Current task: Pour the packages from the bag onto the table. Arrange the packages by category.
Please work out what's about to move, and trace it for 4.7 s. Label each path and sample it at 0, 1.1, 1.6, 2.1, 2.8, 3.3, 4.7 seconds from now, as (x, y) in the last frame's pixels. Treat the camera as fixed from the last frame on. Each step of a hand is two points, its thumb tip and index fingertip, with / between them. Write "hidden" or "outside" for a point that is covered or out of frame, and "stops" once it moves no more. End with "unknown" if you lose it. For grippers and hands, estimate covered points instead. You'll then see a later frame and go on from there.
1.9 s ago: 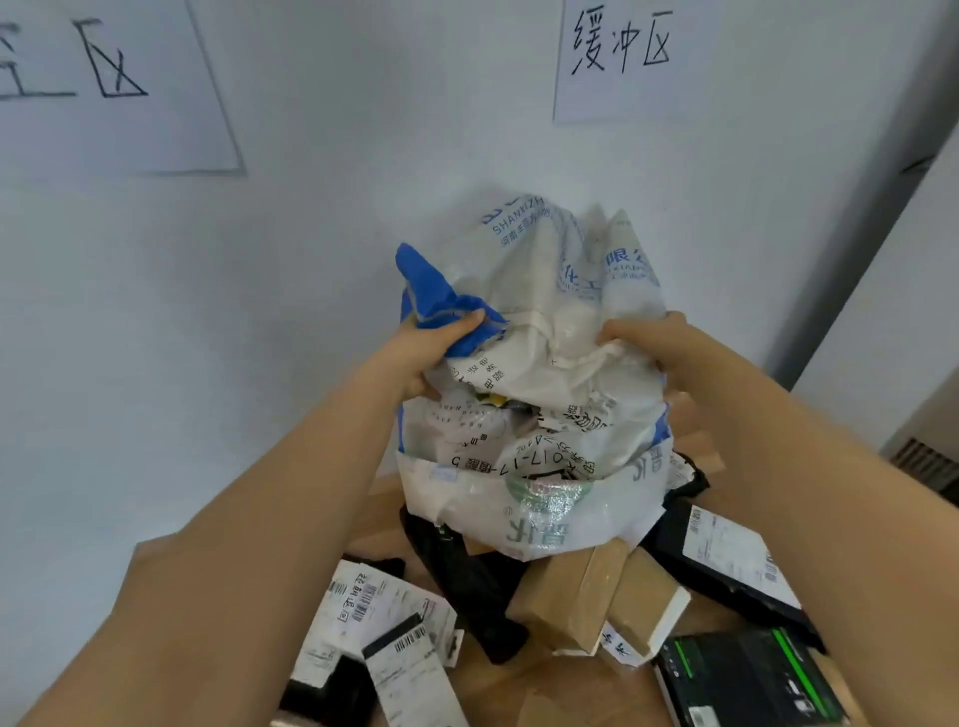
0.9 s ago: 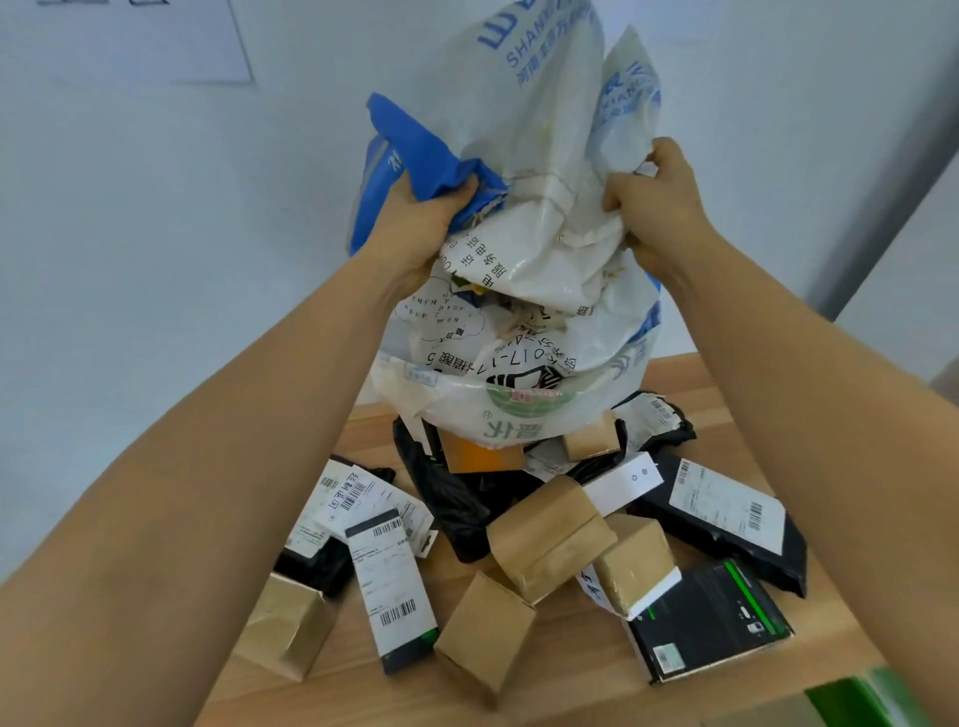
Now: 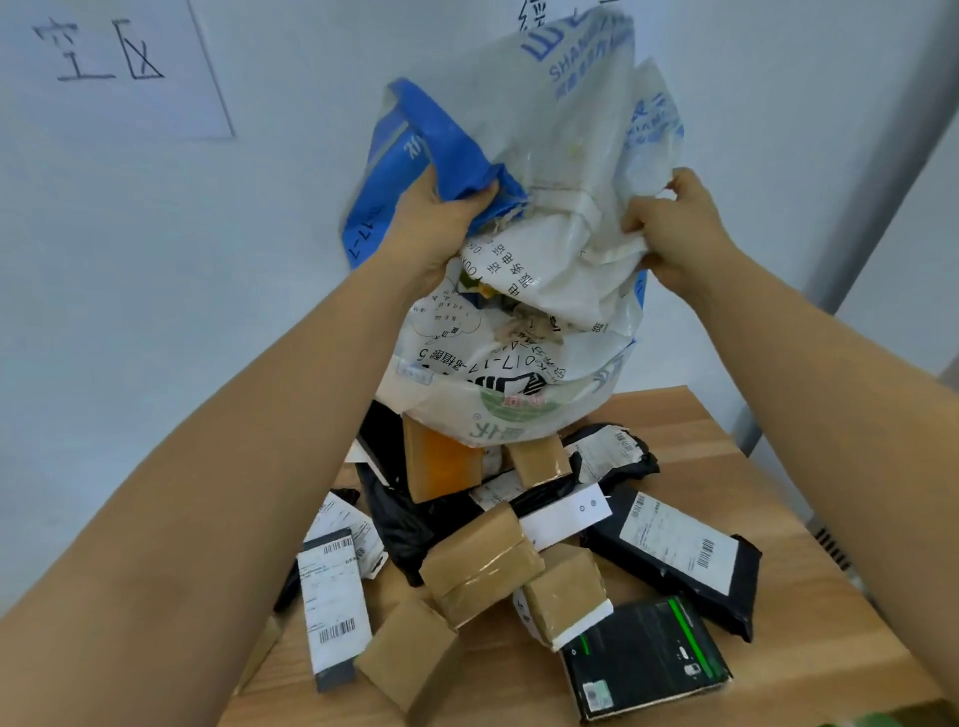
white and blue woven sack: (517, 240) (557, 164) (561, 138) (364, 18) outside outside (33, 485)
left hand: (503, 183)/(487, 177) (497, 119)/(483, 118) (483, 118)/(462, 116) (191, 49)/outside unknown
right hand: (627, 226)/(645, 194) (683, 124)/(717, 82) (699, 107)/(740, 49) (563, 16)/outside outside outside (260, 597)/(328, 546)

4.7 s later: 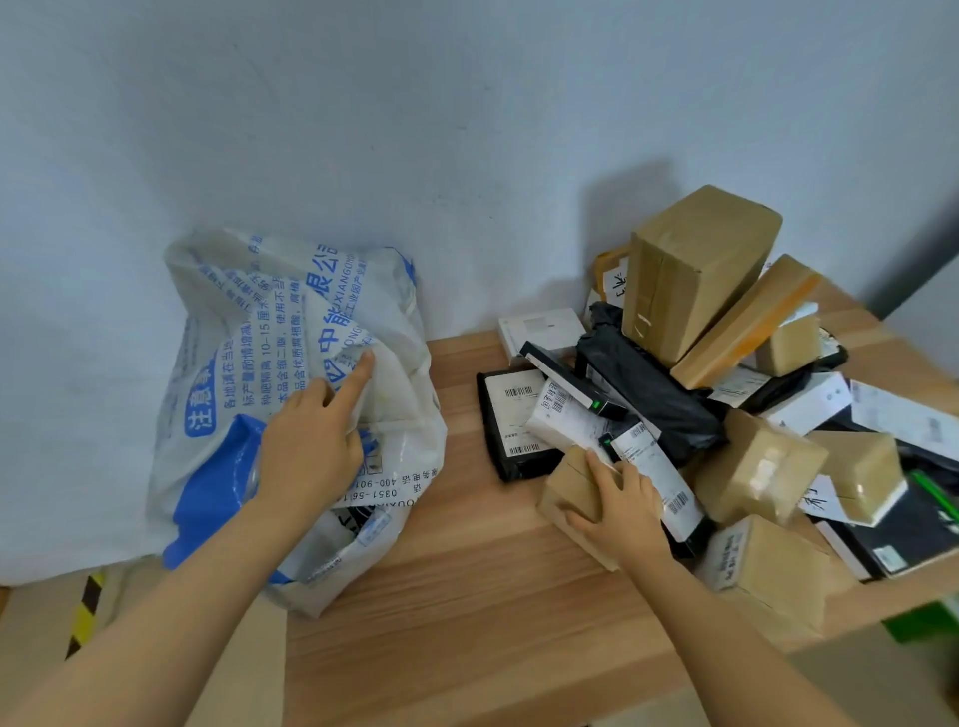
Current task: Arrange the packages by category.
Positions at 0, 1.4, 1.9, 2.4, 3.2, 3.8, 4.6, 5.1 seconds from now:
white and blue woven sack: (300, 405) (400, 393) (380, 384) (390, 379) (374, 379) stops
left hand: (342, 439)/(361, 360) (418, 447)/(370, 361) (414, 485)/(352, 386) (334, 459)/(295, 385) (555, 515)/(533, 437) (792, 522)/(792, 498) outside (908, 434)/(906, 420)
right hand: (560, 503)/(593, 449) (484, 423)/(478, 364) (463, 429)/(478, 380) (507, 417)/(517, 364) (613, 403)/(593, 350) (896, 531)/(874, 489) outside (953, 462)/(926, 405)

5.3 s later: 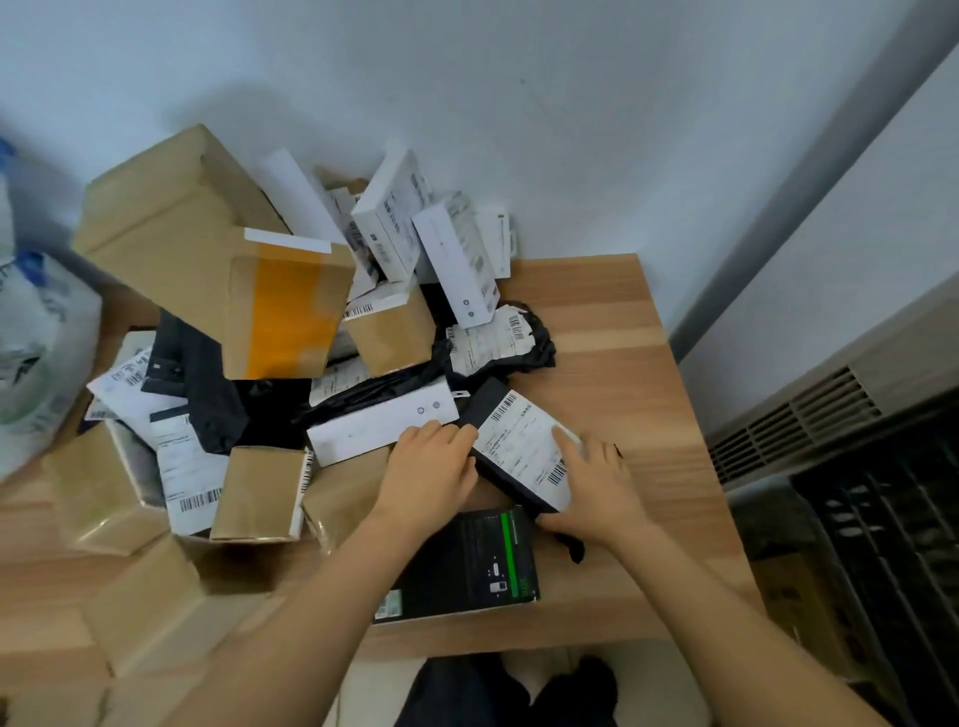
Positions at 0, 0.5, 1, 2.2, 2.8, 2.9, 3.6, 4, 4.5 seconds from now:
rectangular black wrapped parcel: (524, 453) (596, 469) (639, 424) (609, 296) stops
crumpled black mailer with label: (494, 342) (494, 342) (494, 342) (491, 339) (510, 391) (505, 393) (600, 445) (651, 454) (642, 433)
left hand: (464, 469)/(464, 453) (521, 503)/(522, 490) (557, 483)/(558, 466) (481, 396)/(474, 393) (492, 446)/(491, 435) (479, 448)/(479, 433) (515, 463)/(514, 455) (536, 488)/(539, 466) (559, 517)/(561, 496)
right hand: (536, 516)/(559, 424) (633, 539)/(639, 441) (629, 475)/(677, 421) (503, 359)/(494, 326) (517, 406)/(520, 364) (503, 423)/(513, 360) (597, 483)/(633, 425) (646, 499)/(692, 442) (612, 465)/(666, 425)

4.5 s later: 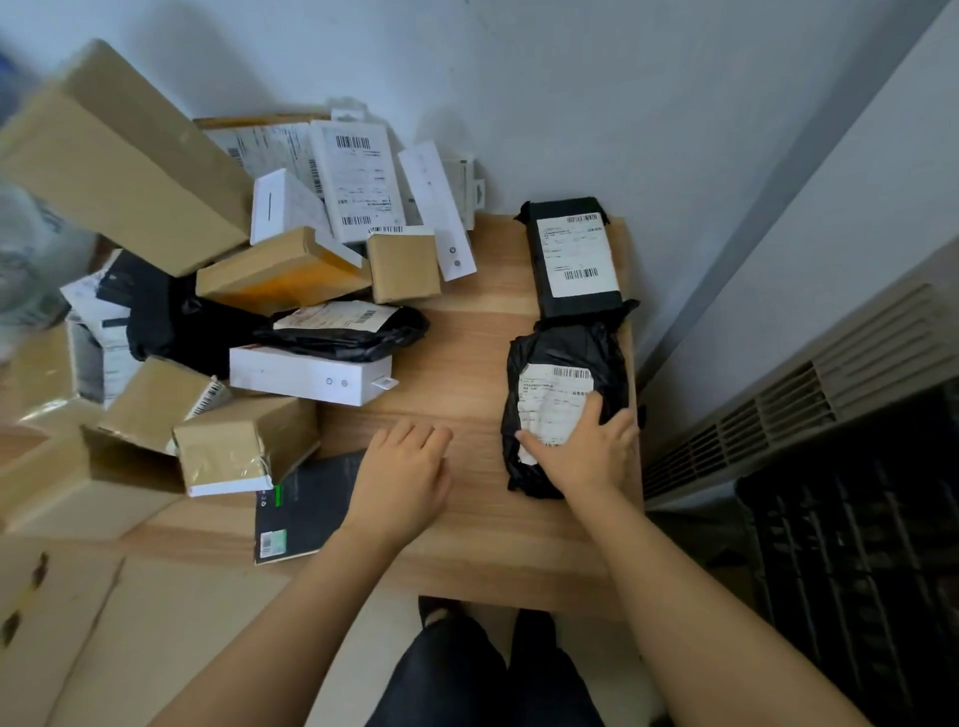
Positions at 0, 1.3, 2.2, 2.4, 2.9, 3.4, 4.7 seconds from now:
crumpled black mailer with label: (563, 405) (576, 390) stops
small cardboard box with label: (405, 265) (405, 265) (388, 263) (433, 292) (465, 322) (458, 300) (464, 301)
flat cardboard box with orange tape: (282, 274) (282, 274) (273, 285) (281, 298) (301, 313) (303, 313) (299, 302)
long white box with blue logo: (437, 210) (437, 210) (437, 210) (437, 210) (437, 210) (437, 210) (425, 184)
left hand: (436, 470)/(442, 449) (355, 337)/(360, 321) (288, 296)/(295, 256) (301, 321)/(307, 285) (316, 352)/(335, 321) (320, 349)/(340, 319) (332, 332)/(340, 298)
right hand: (520, 432)/(592, 400) (471, 344)/(502, 323) (352, 279)/(429, 221) (409, 320)/(472, 262) (440, 370)/(503, 319) (445, 339)/(495, 281) (421, 221)/(466, 206)

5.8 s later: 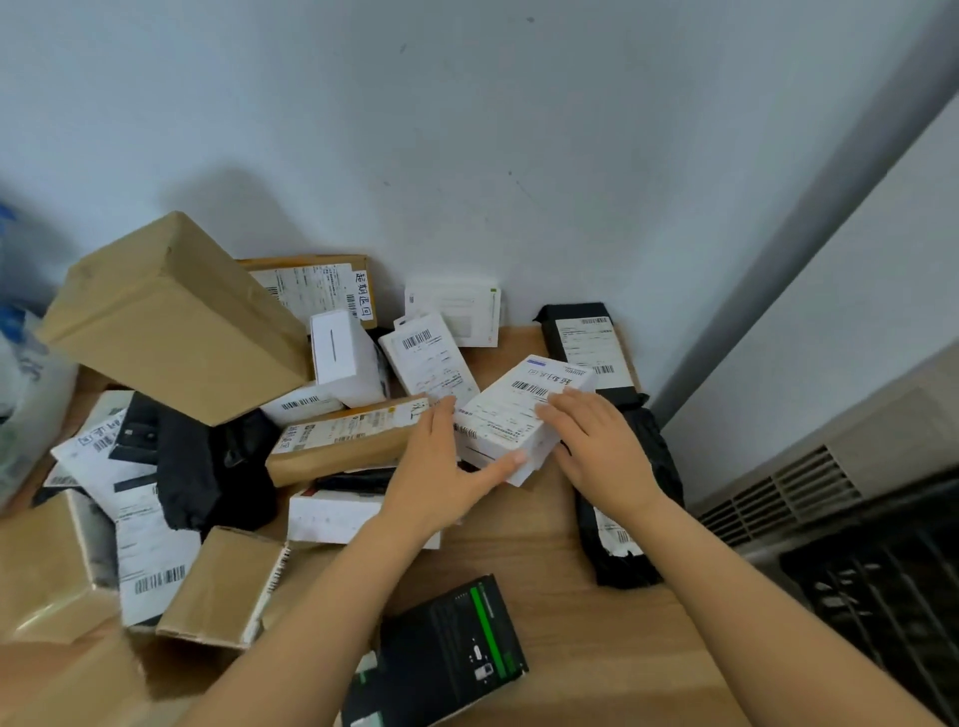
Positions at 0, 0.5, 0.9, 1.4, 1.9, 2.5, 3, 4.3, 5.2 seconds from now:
small cardboard box with label: (527, 423) (527, 423) (527, 423) (527, 423) (527, 423) (527, 423) (526, 392) (533, 316) (533, 316)
long white box with blue logo: (523, 408) (546, 477) (551, 501) (563, 521) (550, 542) (540, 508) (537, 519) stops
white box with hang tab: (429, 361) (429, 361) (429, 361) (429, 361) (429, 361) (429, 361) (429, 361) (439, 361) (472, 327)
left hand: (521, 452)/(457, 390) (567, 567)/(517, 450) (550, 597)/(539, 475) (453, 556)/(456, 519) (422, 546)/(432, 511) (415, 537)/(423, 508) (481, 439)/(485, 412) (418, 358)/(409, 326) (458, 336)/(437, 310)
right hand: (556, 438)/(545, 409) (609, 514)/(588, 438) (634, 566)/(612, 452) (585, 613)/(629, 536) (516, 608)/(597, 584) (506, 531)/(570, 513) (527, 444)/(545, 397) (460, 356)/(459, 338) (491, 331)/(507, 306)

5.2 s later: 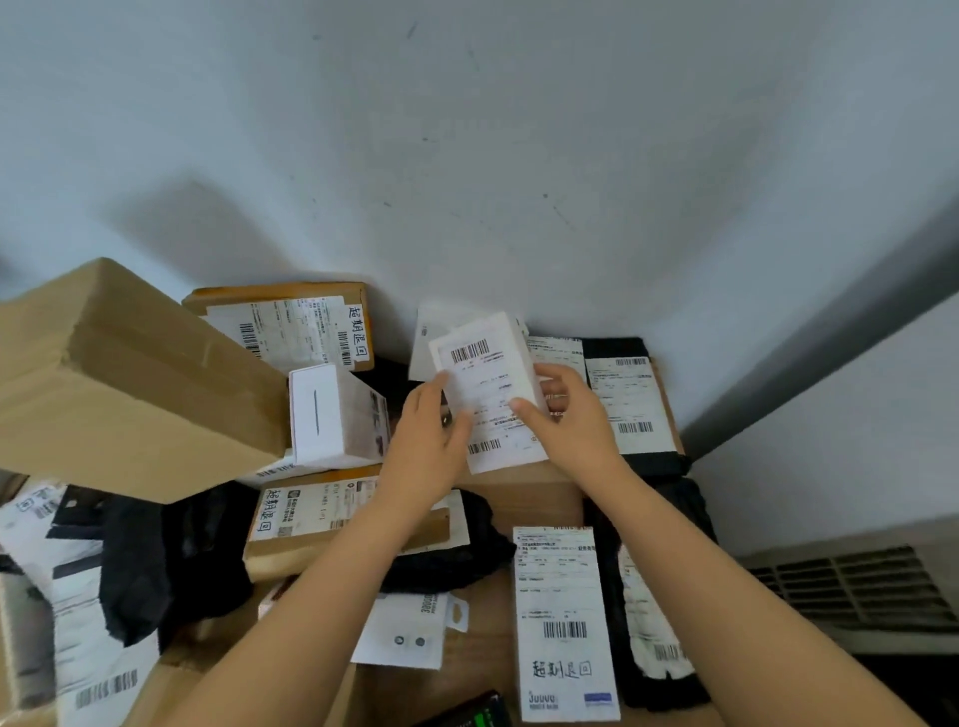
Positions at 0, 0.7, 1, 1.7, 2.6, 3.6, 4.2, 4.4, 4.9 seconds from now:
white box with hang tab: (490, 393) (651, 382) (630, 380) (633, 375) (633, 367) (633, 367) (633, 367) (633, 367) hidden
flat white box with label: (442, 330) (442, 330) (442, 330) (442, 330) (466, 346) (586, 463) (644, 478) (652, 472) (646, 376)
left hand: (472, 403)/(447, 364) (640, 414)/(614, 364) (594, 410)/(595, 368) (535, 409)/(542, 379) (438, 346)/(419, 319) (542, 467)/(543, 451) (613, 466)/(633, 426) (628, 454)/(644, 415) (522, 458)/(528, 433)
right hand: (513, 398)/(533, 363) (680, 393)/(678, 375) (649, 386)/(650, 371) (618, 382)/(617, 372) (514, 329)/(520, 339) (635, 394)/(651, 384) (679, 464)/(666, 406) (671, 471)/(661, 428) (673, 383)/(685, 382)

